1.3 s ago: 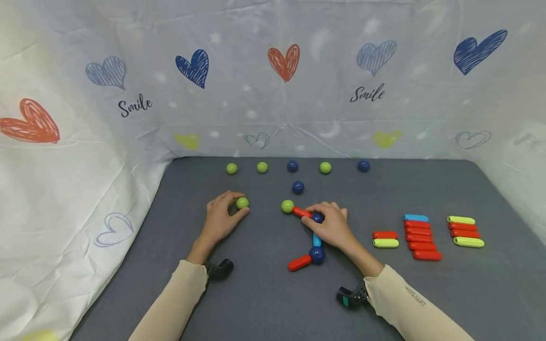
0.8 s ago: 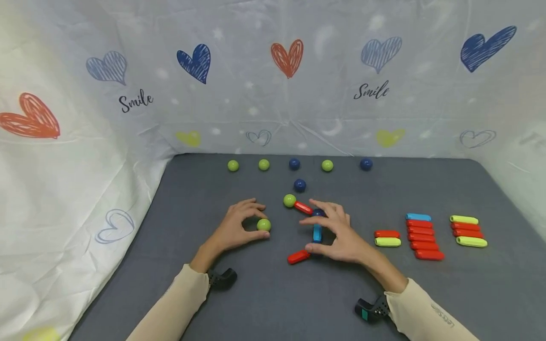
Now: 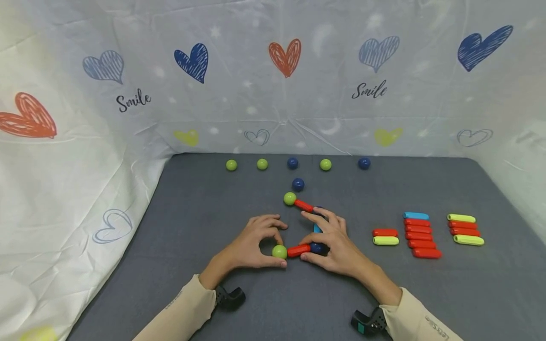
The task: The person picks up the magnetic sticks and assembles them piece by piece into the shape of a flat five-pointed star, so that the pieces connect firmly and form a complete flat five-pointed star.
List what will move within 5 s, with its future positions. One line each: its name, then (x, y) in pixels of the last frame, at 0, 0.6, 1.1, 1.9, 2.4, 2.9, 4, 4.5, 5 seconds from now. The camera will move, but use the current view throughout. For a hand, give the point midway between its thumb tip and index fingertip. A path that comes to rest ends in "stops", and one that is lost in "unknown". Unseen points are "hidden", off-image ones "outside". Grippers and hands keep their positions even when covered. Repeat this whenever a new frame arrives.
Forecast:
magnetic stick and ball assembly: (317, 229) (318, 225) (316, 233) (327, 248) (333, 260) (352, 294) (357, 306) (357, 307) (354, 294)
green magnetic ball: (279, 252) (280, 253) (275, 249) (290, 271) (299, 294) hidden hidden hidden hidden
red magnetic stick: (385, 232) (385, 232) (385, 232) (385, 232) (385, 232) (385, 232) (387, 231) (380, 228) (337, 225)
left hand: (282, 257) (283, 257) (282, 252) (296, 277) (308, 258) (330, 216) (378, 232) (369, 228) (328, 225)
right hand: (298, 253) (312, 220) (315, 219) (311, 222) (310, 237) (315, 272) (318, 284) (318, 286) (317, 275)

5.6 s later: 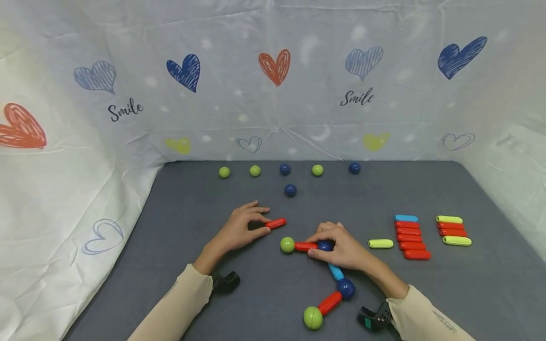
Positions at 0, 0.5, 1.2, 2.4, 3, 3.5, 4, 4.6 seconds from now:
magnetic stick and ball assembly: (336, 272) (322, 256) (323, 252) (284, 251) (271, 258) stops
green magnetic ball: (313, 317) (287, 287) (284, 276) (256, 218) stops
red magnetic stick: (276, 224) (266, 223) (281, 214) (297, 207) (294, 216) (294, 217) (293, 217) hidden
yellow-green magnetic stick: (381, 243) (381, 243) (381, 243) (381, 243) (381, 243) (380, 243) (341, 225) (282, 210)
left hand: (269, 228) (260, 227) (269, 231) (250, 219) stops
right hand: (304, 251) (299, 233) (307, 224) (301, 225) (312, 234) (369, 246) (333, 226) (274, 215)

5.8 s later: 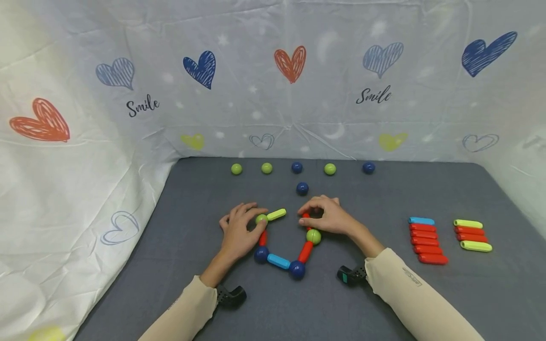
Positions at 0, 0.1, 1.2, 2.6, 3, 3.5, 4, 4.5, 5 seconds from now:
magnetic stick and ball assembly: (279, 261) (276, 264) (282, 274) (286, 271) (290, 273) (297, 274) (303, 254) stops
green magnetic ball: (262, 221) (260, 222) (260, 229) (259, 228) (263, 231) (266, 233) (279, 217) stops
red magnetic stick: (307, 222) (309, 225) (305, 230) (305, 225) (302, 226) (305, 226) (315, 213) stops
yellow-green magnetic stick: (276, 214) (275, 218) (276, 223) (273, 221) (277, 223) (281, 224) (291, 210) stops
dark blue magnetic ball: (302, 189) (302, 189) (298, 210) (287, 212) (291, 216) (294, 216) (305, 203) stops
left hand: (265, 217) (265, 219) (272, 226) (270, 224) (274, 226) (277, 228) (284, 228) (285, 232) (285, 234)
right hand: (298, 219) (300, 217) (294, 211) (304, 233) (301, 232) (305, 233) (312, 214) (318, 241) (319, 241)

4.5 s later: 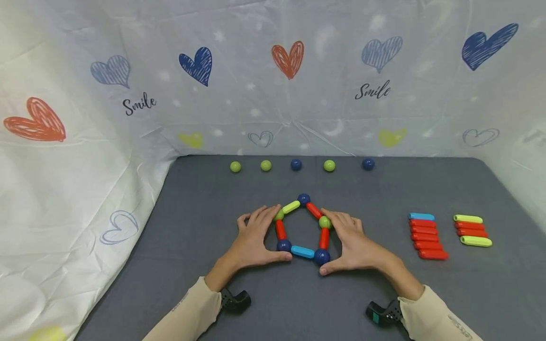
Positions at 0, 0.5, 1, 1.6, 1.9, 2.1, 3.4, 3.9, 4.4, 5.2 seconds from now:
magnetic stick and ball assembly: (302, 251) (302, 251) (303, 255) (303, 255) (303, 255) (302, 255) (298, 250) (289, 238) (287, 237) (280, 231)
green magnetic ball: (279, 215) (281, 216) (284, 220) (284, 221) (284, 221) (284, 221) (285, 214) (288, 202) (288, 202) (272, 199)
red magnetic stick: (314, 210) (313, 209) (312, 209) (312, 210) (312, 210) (311, 209) (313, 207) (319, 205) (319, 205) (301, 194)
yellow-green magnetic stick: (291, 207) (291, 206) (294, 208) (293, 209) (293, 209) (292, 208) (295, 204) (303, 197) (303, 197) (285, 190)
dark blue magnetic ball: (304, 200) (303, 198) (302, 198) (302, 198) (302, 198) (302, 198) (306, 195) (316, 192) (317, 192) (297, 184)
light blue magnetic stick: (421, 216) (421, 216) (421, 216) (421, 216) (421, 216) (421, 216) (421, 216) (421, 216) (411, 213) (354, 223)
right hand: (318, 239) (319, 238) (317, 240) (318, 240) (318, 240) (319, 239) (340, 220) (416, 211) (407, 212) (350, 223)

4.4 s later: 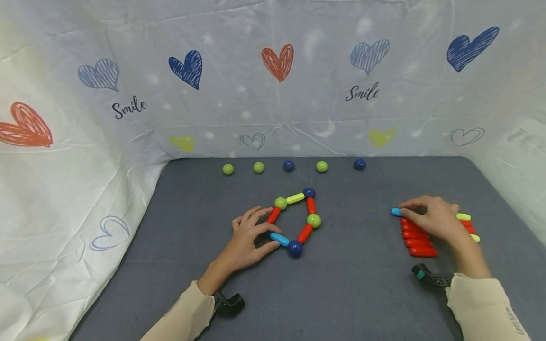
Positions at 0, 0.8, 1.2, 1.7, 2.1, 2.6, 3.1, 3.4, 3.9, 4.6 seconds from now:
green magnetic ball: (281, 204) (265, 200) stops
red magnetic stick: (311, 206) (294, 195) (294, 197) (294, 197) (294, 197) (294, 197) (293, 198) (293, 198) (293, 197) (298, 202)
yellow-green magnetic stick: (295, 198) (278, 192) (277, 194) (277, 195) (277, 195) (277, 195) (277, 194) (277, 194) (277, 195) (282, 196)
dark blue magnetic ball: (309, 193) (290, 185) (289, 186) (289, 187) (288, 187) (289, 187) (288, 187) (288, 186) (288, 187) (295, 190)
light blue magnetic stick: (401, 212) (346, 223) (324, 234) (311, 241) (311, 240) (311, 239) (310, 240) (310, 240) (310, 240) (307, 247)
red magnetic stick: (413, 222) (413, 222) (413, 222) (413, 222) (413, 222) (413, 222) (413, 222) (412, 221) (411, 220) (358, 221)
right hand: (398, 211) (342, 223) (321, 236) (308, 243) (307, 241) (307, 240) (330, 228) (371, 211) (404, 219) (352, 219)

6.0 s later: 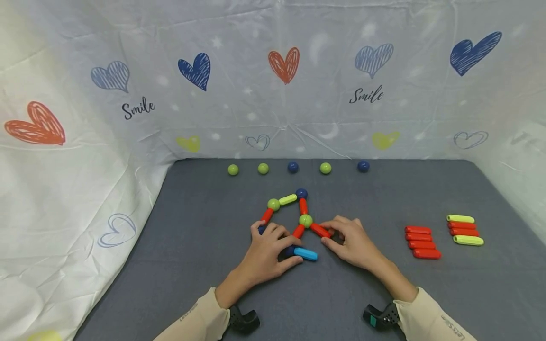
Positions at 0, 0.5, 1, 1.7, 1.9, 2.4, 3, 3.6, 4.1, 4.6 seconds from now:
magnetic stick and ball assembly: (276, 240) (273, 238) (273, 239) (270, 236) stops
green magnetic ball: (273, 205) (271, 203) (271, 203) (267, 202) (265, 202) stops
red magnetic stick: (303, 206) (301, 205) (301, 206) (297, 204) (295, 203) (290, 201) stops
yellow-green magnetic stick: (288, 199) (286, 199) (286, 198) (282, 198) (280, 196) (274, 195) stops
dark blue magnetic ball: (301, 194) (300, 194) (299, 194) (296, 192) (293, 192) (288, 190) stops
light blue magnetic stick: (305, 254) (303, 248) (303, 248) (298, 246) (298, 245) stops
red magnetic stick: (321, 231) (314, 234) (311, 235) (307, 234) (305, 232) stops
dark blue magnetic ball: (363, 167) (363, 167) (363, 167) (363, 167) (363, 167) (363, 167) (362, 168) (359, 176) (358, 184) (350, 198)
left hand: (301, 254) (299, 250) (299, 251) (296, 248) (295, 247) (293, 244) (293, 244) (291, 235) stops
right hand: (318, 235) (314, 238) (312, 236) (320, 226) (330, 214) (356, 176) (358, 167) (354, 173) (353, 181) (344, 195)

